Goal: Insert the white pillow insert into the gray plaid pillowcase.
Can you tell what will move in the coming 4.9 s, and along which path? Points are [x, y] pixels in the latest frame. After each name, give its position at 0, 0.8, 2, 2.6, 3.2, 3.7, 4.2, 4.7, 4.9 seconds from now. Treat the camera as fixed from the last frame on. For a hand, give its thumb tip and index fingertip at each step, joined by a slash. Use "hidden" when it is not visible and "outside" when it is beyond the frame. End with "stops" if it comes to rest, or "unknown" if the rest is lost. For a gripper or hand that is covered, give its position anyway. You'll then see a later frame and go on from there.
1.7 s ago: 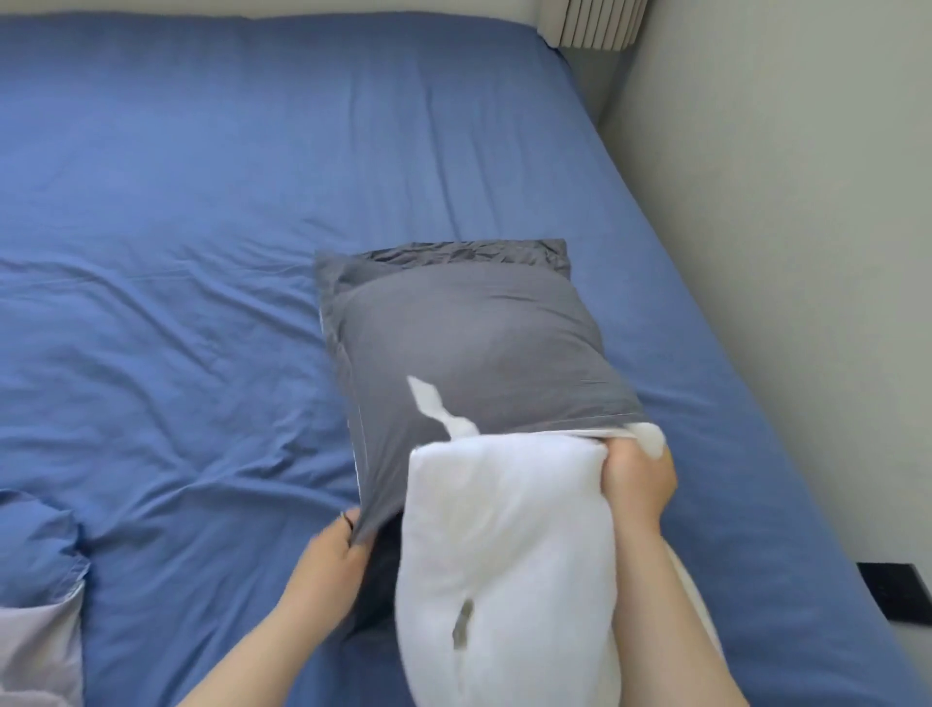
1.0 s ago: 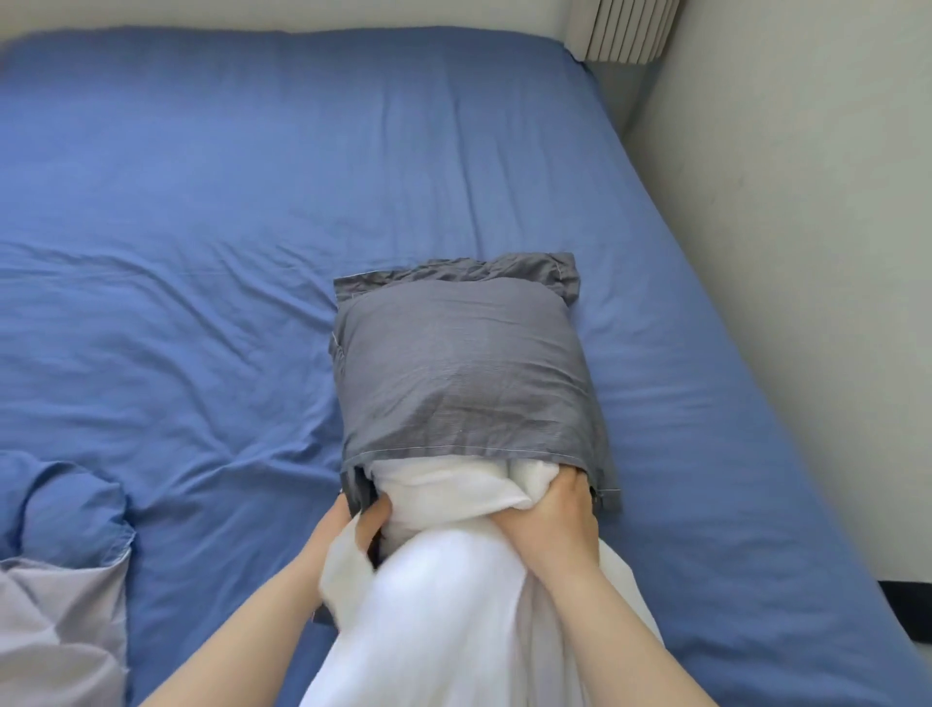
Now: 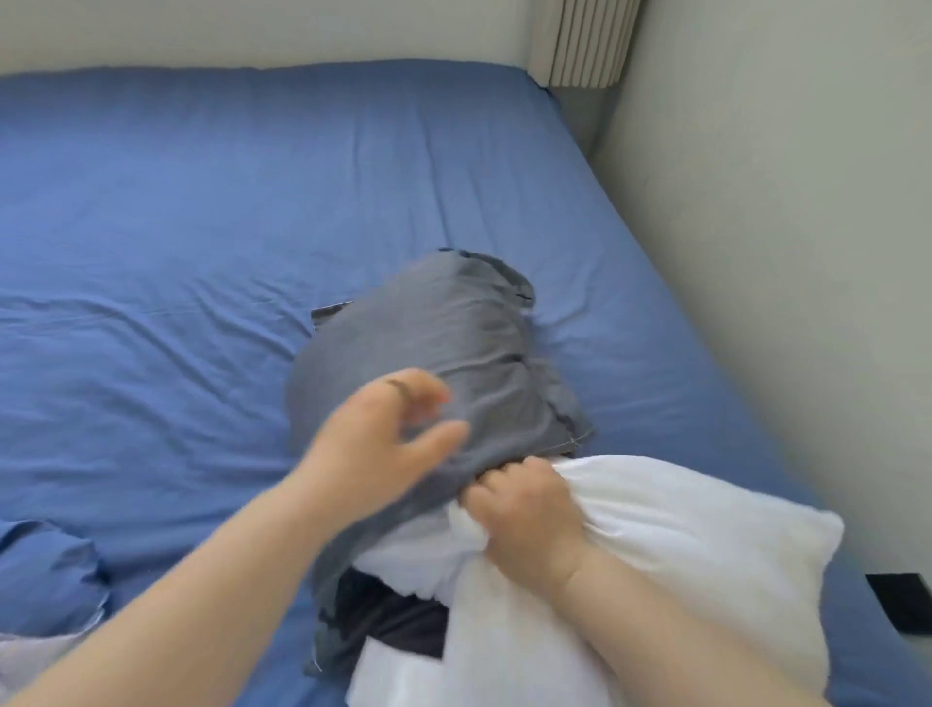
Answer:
gray plaid pillowcase: [459, 372] [392, 395] [348, 406] [359, 444] [528, 325] [531, 370] [488, 388] [521, 373] [511, 388]
white pillow insert: [590, 561] [635, 578] [561, 558] [533, 605] [518, 531] [563, 571] [513, 569] [527, 538] [581, 550]
left hand: [463, 424]/[458, 406] [559, 432]/[531, 448] [439, 520]/[406, 435] [374, 591]/[283, 530] [400, 383]/[422, 427] [396, 507]/[388, 564] [373, 463]/[387, 457] [445, 453]/[443, 480] [424, 533]/[405, 580]
right hand: [473, 517]/[478, 521] [509, 626]/[533, 505] [474, 533]/[479, 474] [495, 511]/[492, 505] [564, 464]/[574, 459] [622, 466]/[618, 460] [488, 524]/[525, 496] [573, 455]/[555, 445] [647, 443]/[645, 443]

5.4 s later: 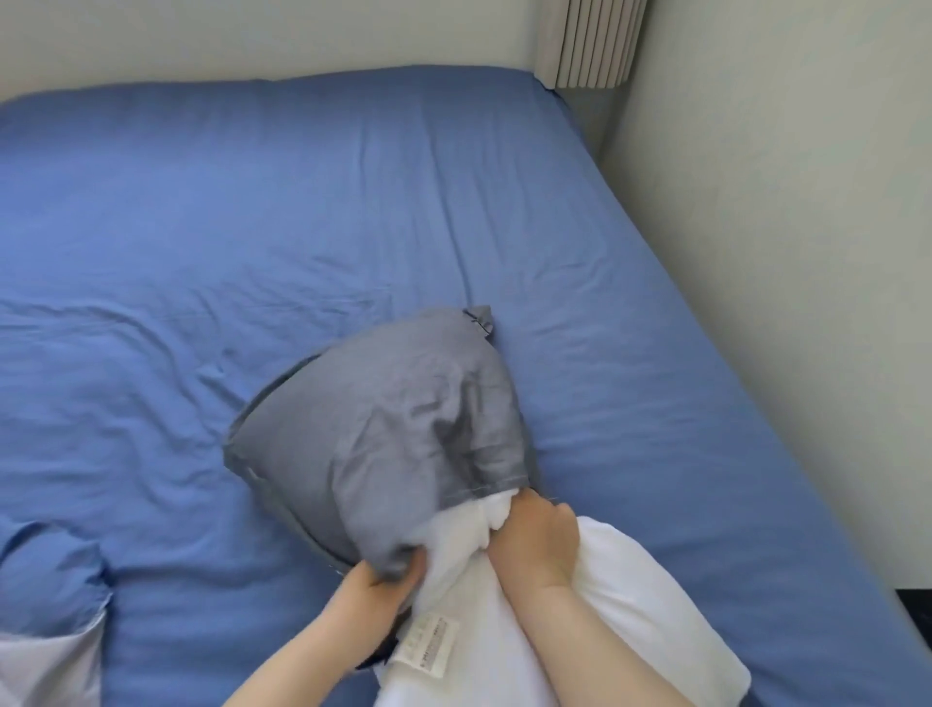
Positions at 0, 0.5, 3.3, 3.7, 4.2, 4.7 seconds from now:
gray plaid pillowcase: [393, 437] [387, 485] [358, 431] [366, 404] [395, 413] [355, 394]
white pillow insert: [510, 612] [589, 616] [511, 594] [505, 580] [508, 568] [510, 559]
left hand: [419, 552]/[418, 562] [426, 652]/[390, 685] [513, 447]/[525, 385] [508, 422]/[519, 420] [612, 474]/[590, 482] [487, 403]/[503, 405]
right hand: [502, 500]/[499, 498] [524, 521]/[520, 485] [535, 534]/[553, 509] [559, 553]/[537, 532] unknown

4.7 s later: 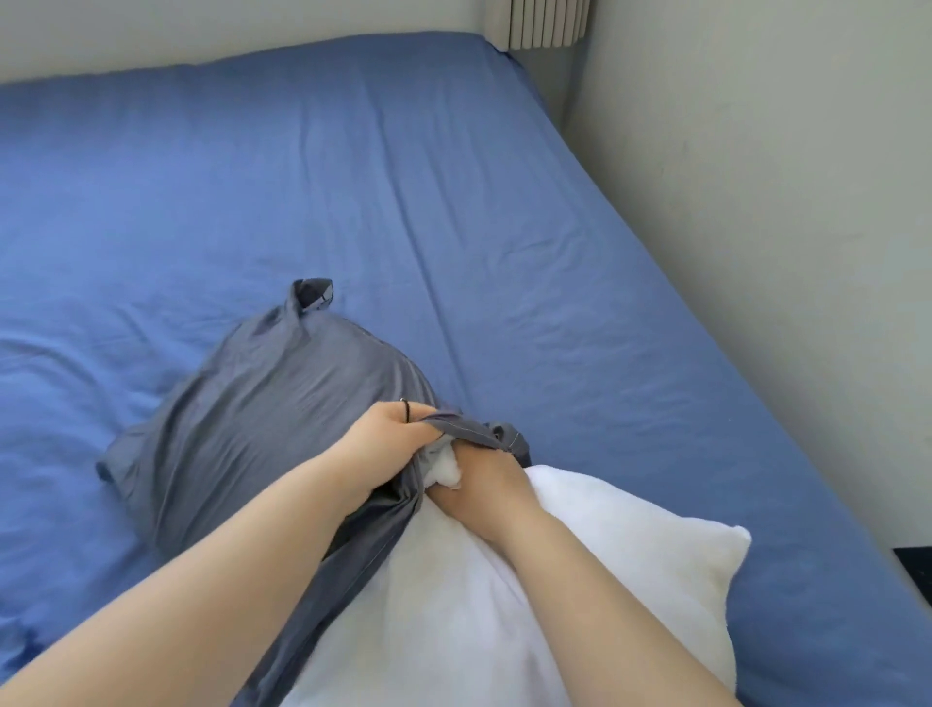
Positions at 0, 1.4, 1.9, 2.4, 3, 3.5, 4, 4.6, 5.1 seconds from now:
gray plaid pillowcase: [291, 423] [332, 430] [324, 428] [316, 426] [302, 430] [300, 449] stops
white pillow insert: [488, 590] [498, 620] [403, 587] [442, 611] [453, 595] [499, 621] [501, 649] [414, 700] outside
left hand: [446, 418]/[463, 419] [231, 621]/[253, 636] unknown
right hand: [420, 471]/[431, 445] [362, 705]/[413, 601] [395, 423]/[381, 435] [380, 542]/[395, 507] [513, 516]/[549, 489] [554, 550]/[559, 555] [548, 594]/[560, 547] outside/[507, 654] outside/[384, 663]

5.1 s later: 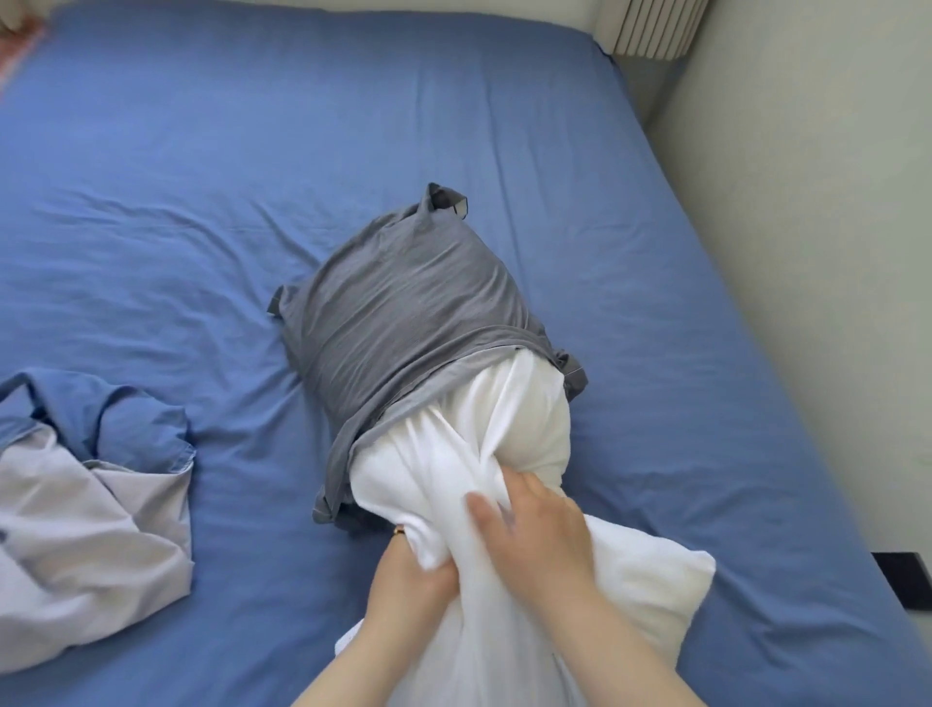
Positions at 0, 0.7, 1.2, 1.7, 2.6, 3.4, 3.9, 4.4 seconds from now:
gray plaid pillowcase: [408, 321] [408, 321] [404, 358] [418, 373] [493, 341] [486, 351] [500, 362] [519, 320]
white pillow insert: [473, 503] [522, 499] [700, 489] [689, 519] [659, 493] [640, 513] [613, 499] [551, 468]
left hand: [461, 525]/[465, 520] [454, 503]/[467, 494] [594, 359]/[556, 335] [601, 371]/[578, 372] [672, 410]/[681, 415] [586, 399]/[599, 382] [516, 463]/[454, 384] [453, 417]/[474, 415]
right hand: [465, 488]/[486, 460] [507, 474]/[500, 443] [654, 562]/[651, 528] [614, 568]/[618, 490] [567, 459]/[561, 432] [568, 443]/[568, 434] [605, 424]/[606, 425] [622, 400]/[614, 392]

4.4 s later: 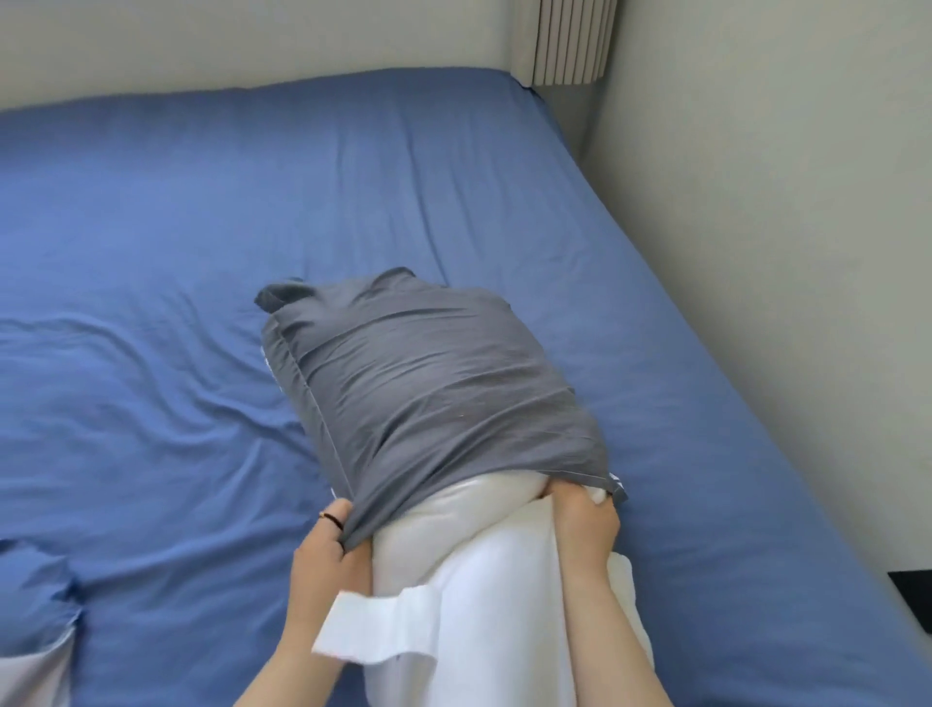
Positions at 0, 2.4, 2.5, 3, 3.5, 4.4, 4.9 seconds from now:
gray plaid pillowcase: [437, 394] [522, 441] [513, 444] [504, 434] [509, 425] [514, 420] [508, 389]
white pillow insert: [488, 576] [582, 635] [581, 640] [556, 663] [587, 688] [576, 632] [539, 581]
left hand: [357, 536]/[372, 537] [454, 535]/[450, 461] [435, 622]/[404, 510] [395, 613]/[415, 633] [542, 574]/[560, 555] [428, 582]/[421, 517] [406, 576]/[410, 569]
right hand: [560, 476]/[551, 466] [554, 511]/[559, 474] [549, 514]/[561, 474] [548, 525]/[569, 498] [532, 574]/[526, 556] [575, 518]/[579, 477] [600, 449]/[600, 427]

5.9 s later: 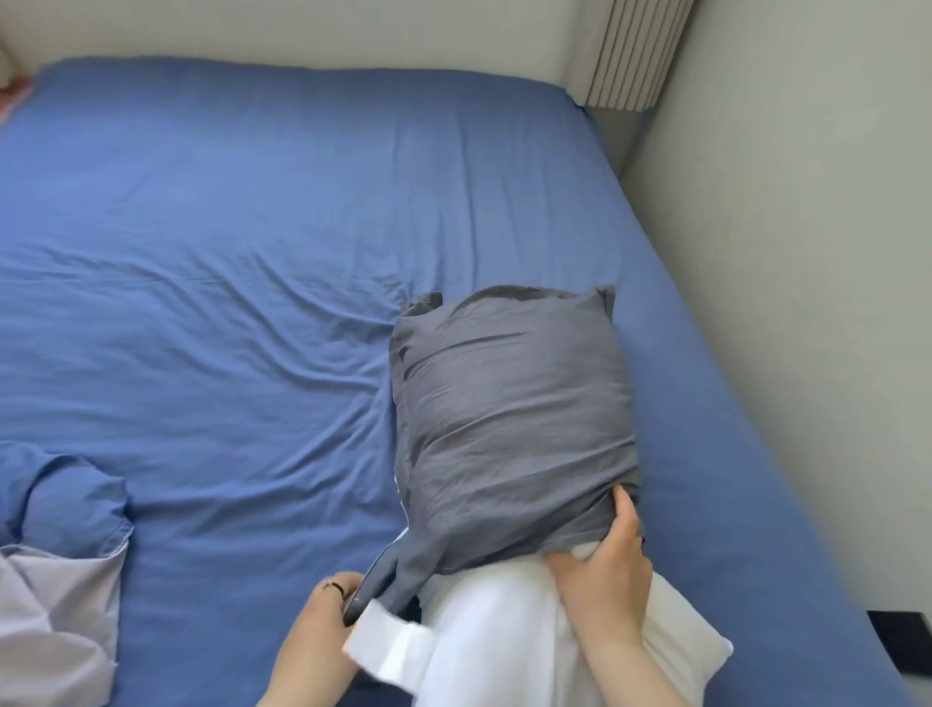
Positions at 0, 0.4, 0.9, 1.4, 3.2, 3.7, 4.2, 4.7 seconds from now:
gray plaid pillowcase: [513, 430] [518, 427] [527, 401] [428, 407] [345, 413] [379, 393] [381, 381] [375, 392]
white pillow insert: [539, 620] [532, 620] [525, 594] [560, 619] [495, 601] [485, 573] [485, 556] [497, 577]
left hand: [381, 599]/[377, 588] [443, 496]/[449, 460] [460, 440]/[477, 462] [517, 512]/[525, 548] [536, 477]/[539, 431] [595, 446]/[574, 462] [527, 404]/[531, 431] [567, 521]/[551, 442]
right hand: [543, 553]/[608, 490] [501, 581]/[590, 542] [511, 558]/[560, 529] [563, 516]/[595, 460] [554, 565]/[594, 539] [496, 469]/[486, 476] [491, 472]/[499, 442] [562, 522]/[543, 506]

